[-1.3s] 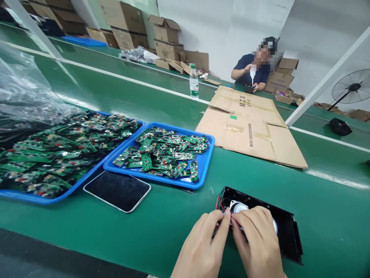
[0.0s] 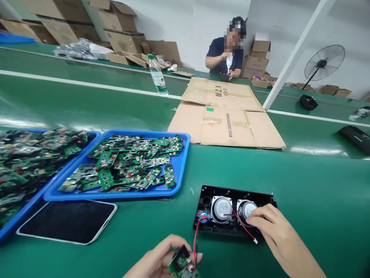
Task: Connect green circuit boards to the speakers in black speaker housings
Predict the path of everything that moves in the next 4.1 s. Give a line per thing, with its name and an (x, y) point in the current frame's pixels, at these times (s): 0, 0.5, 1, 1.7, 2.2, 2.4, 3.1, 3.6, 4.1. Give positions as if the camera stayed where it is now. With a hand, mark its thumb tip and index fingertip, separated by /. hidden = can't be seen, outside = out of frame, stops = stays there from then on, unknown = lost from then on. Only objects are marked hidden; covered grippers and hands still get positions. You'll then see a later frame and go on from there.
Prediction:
green circuit board: hidden (218, 219) (220, 215) (219, 214) (220, 215) (221, 215) (222, 220) (222, 218) (217, 211)
right hand: (261, 223)/(248, 228) (244, 222)/(236, 230) (235, 220)/(229, 220) (241, 211)/(238, 213) (233, 219)/(228, 225) (231, 219)/(229, 229) (233, 220)/(230, 208) (225, 220)/(228, 215) (247, 213)/(241, 215)

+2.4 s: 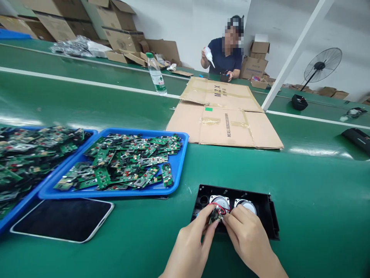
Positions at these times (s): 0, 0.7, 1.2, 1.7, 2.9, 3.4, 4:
left hand: (212, 222)/(218, 207) (213, 222)/(226, 214) (216, 220)/(225, 211) (215, 215)/(210, 209) (217, 219)/(221, 207) (215, 223)/(225, 220) (212, 217)/(210, 211)
right hand: (227, 218)/(225, 227) (229, 219)/(227, 207) (222, 218)/(224, 214) (243, 211)/(237, 214) (231, 223)/(225, 222) (231, 213)/(228, 221) (252, 219)/(253, 196)

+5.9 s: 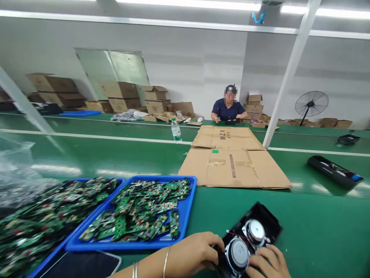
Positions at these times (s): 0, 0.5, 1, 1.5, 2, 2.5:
black speaker housing with two speakers: (247, 243) (248, 255) (249, 267) stops
green circuit board: (175, 223) (175, 223) (173, 224) (184, 261) outside outside
left hand: (214, 267)/(219, 269) (164, 225)/(180, 215) (167, 228)/(176, 221) (176, 266)/(186, 236) outside/(186, 272) outside

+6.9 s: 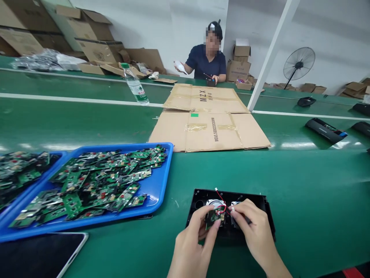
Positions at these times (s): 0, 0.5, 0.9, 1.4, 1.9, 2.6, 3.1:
left hand: (219, 221)/(216, 209) (217, 224)/(226, 208) (214, 223)/(230, 215) (213, 220)/(216, 209) (214, 216)/(214, 204) (217, 217)/(221, 206) (216, 220)/(227, 218)
right hand: (233, 211)/(228, 215) (225, 219)/(223, 228) (226, 220)/(221, 222) (221, 221)/(219, 207) (230, 222)/(223, 225) (226, 223)/(221, 228) (225, 220)/(225, 227)

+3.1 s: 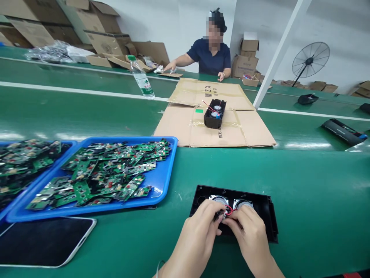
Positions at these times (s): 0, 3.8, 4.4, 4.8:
black speaker housing with two speakers: (215, 114) hidden (225, 232) (225, 232)
green circuit board: hidden (132, 186) (147, 217) (159, 253)
left hand: (219, 216)/(229, 214) (128, 192)/(130, 184) (142, 226)/(150, 210) (155, 260)/(161, 237)

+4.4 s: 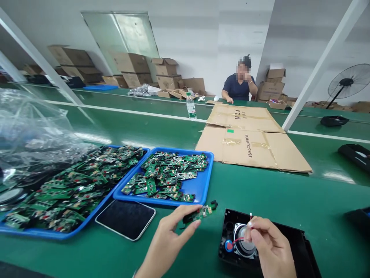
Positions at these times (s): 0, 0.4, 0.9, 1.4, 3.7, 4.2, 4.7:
green circuit board: (200, 213) (211, 245) (212, 252) (215, 258) (223, 242) (222, 242) (225, 243)
left hand: (198, 219)/(201, 208) (208, 250)/(212, 232) (212, 250)/(220, 238) (218, 252)/(228, 247) (221, 241)/(227, 227) (221, 240)/(226, 226) (225, 247)/(226, 243)
right hand: (251, 231)/(246, 231) (236, 238)/(231, 243) (227, 253)/(221, 258) (229, 252)/(223, 260) unknown

